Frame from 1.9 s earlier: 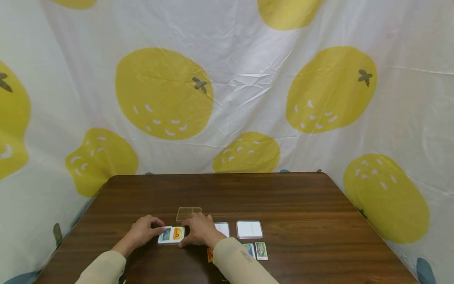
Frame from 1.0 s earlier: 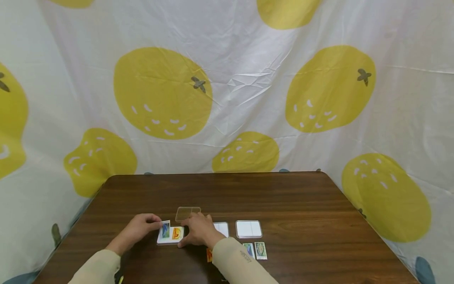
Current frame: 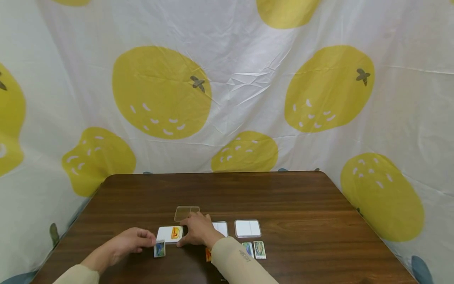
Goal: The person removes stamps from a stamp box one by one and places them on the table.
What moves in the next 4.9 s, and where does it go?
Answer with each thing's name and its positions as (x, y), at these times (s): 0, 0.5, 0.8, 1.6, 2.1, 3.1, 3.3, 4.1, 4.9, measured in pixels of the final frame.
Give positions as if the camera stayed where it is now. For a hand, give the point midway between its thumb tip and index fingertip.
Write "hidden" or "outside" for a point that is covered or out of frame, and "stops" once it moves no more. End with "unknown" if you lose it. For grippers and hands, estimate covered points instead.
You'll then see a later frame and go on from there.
blue-green postage stamp: (160, 248) (157, 257) (156, 259) stops
left hand: (163, 237) (163, 242) (161, 245) (161, 242) (167, 227) (177, 222) stops

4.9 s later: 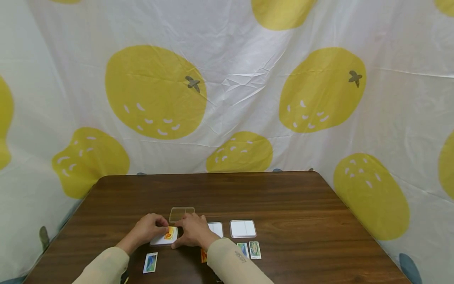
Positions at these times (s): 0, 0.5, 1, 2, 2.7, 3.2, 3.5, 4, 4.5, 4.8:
yellow-orange postage stamp: (170, 233) (169, 228) (162, 222) (166, 245) (166, 257) (166, 261) stops
left hand: (174, 224) (171, 220) (165, 216) (167, 235) (168, 246) (170, 250) (169, 250) (168, 244) (167, 222) (168, 213)
right hand: (179, 230) (178, 231) (178, 231) (178, 231) (178, 231) (178, 230) (178, 231) (178, 230) (185, 216) (195, 210)

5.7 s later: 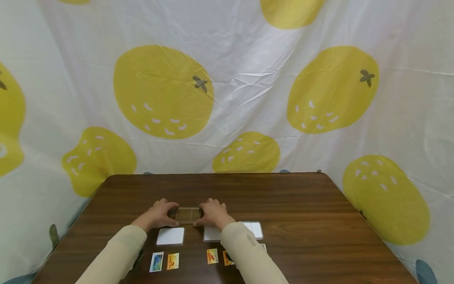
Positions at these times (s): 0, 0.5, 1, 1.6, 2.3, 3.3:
clear plastic stamp box lid: (188, 215) (188, 217) (184, 213) (173, 228) (170, 236) hidden
left hand: (184, 211) (185, 214) (182, 211) (171, 224) (168, 233) unknown
right hand: (202, 211) (201, 213) (198, 211) (189, 223) (185, 232) unknown

